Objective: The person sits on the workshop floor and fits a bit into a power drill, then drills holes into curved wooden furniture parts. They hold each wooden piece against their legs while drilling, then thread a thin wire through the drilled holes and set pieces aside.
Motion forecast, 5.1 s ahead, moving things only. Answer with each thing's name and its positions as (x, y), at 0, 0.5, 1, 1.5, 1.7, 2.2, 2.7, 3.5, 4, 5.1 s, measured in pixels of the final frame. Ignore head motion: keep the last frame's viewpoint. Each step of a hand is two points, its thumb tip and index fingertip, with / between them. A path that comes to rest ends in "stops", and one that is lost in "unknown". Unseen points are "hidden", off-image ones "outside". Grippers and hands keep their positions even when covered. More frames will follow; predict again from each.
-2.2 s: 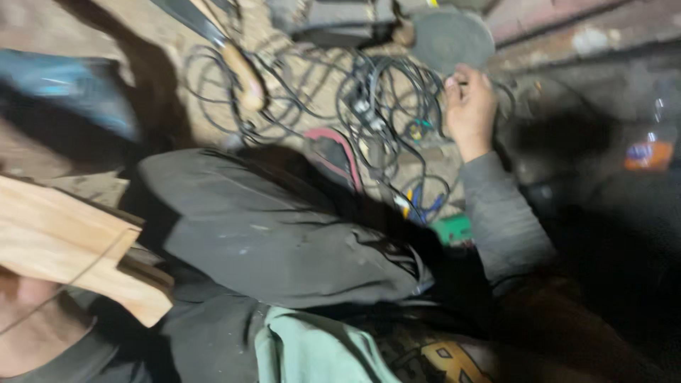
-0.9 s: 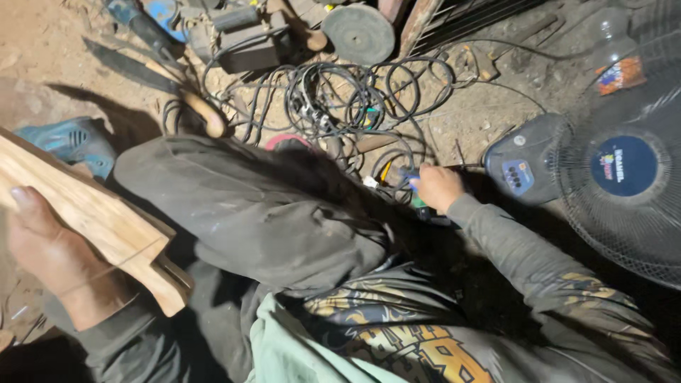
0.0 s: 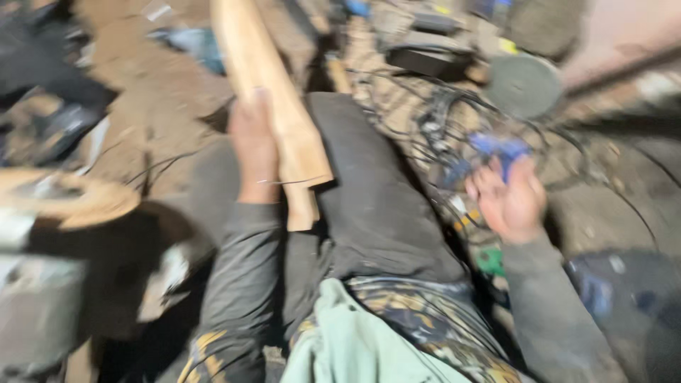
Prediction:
curved wooden pieces: (261, 74) (265, 81) (275, 89) (291, 93) (288, 91) (289, 95) (261, 99) (259, 104) (241, 110) (230, 156)
blue-handled cutting pliers: (484, 154) (351, 206) (350, 206) (365, 172) (362, 172) (362, 176) (359, 171) (380, 134) (354, 152) hidden
thin metal wire: (279, 182) (290, 173) (273, 138) (305, 129) (302, 124) (302, 125) (277, 138) (266, 137) (223, 173) (350, 91)
left hand: (257, 94)/(263, 97) (260, 95)/(259, 91) (266, 95)/(260, 87) (282, 92)/(273, 91) (280, 95)/(271, 94) (281, 98)/(257, 88) (338, 182)/(337, 156) (335, 178)/(338, 156) (329, 181)/(329, 162) (224, 151)/(204, 139)
right hand: (522, 160)/(496, 163) (362, 236)/(342, 235) (359, 224)/(353, 235) (400, 190)/(382, 165) (399, 184)/(382, 163) (402, 181)/(395, 171) (397, 173)/(396, 164) (406, 132)/(406, 115) (368, 126)/(376, 105) (353, 107)/(366, 94)

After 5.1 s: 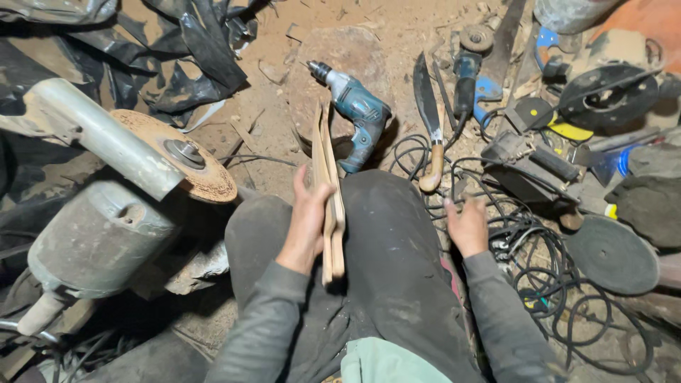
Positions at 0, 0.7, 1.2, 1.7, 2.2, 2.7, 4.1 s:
curved wooden pieces: (330, 191) (336, 189) (321, 196) (316, 175) (334, 176) (308, 181) (302, 200)
thin metal wire: (452, 183) (413, 214) (413, 214) (413, 214) (413, 214) (413, 214) hidden
left hand: (330, 187)/(314, 166) (330, 125)/(330, 103) (320, 122)/(326, 121) (272, 89)/(299, 95) (289, 82)/(324, 90) (245, 84)/(271, 79) (251, 124)/(277, 105)
right hand: (447, 197)/(463, 191) (326, 202)/(347, 170) (312, 221)/(344, 169) (336, 203)/(340, 164) (351, 208)/(353, 168) (389, 309)/(385, 264) (358, 319)/(361, 300)

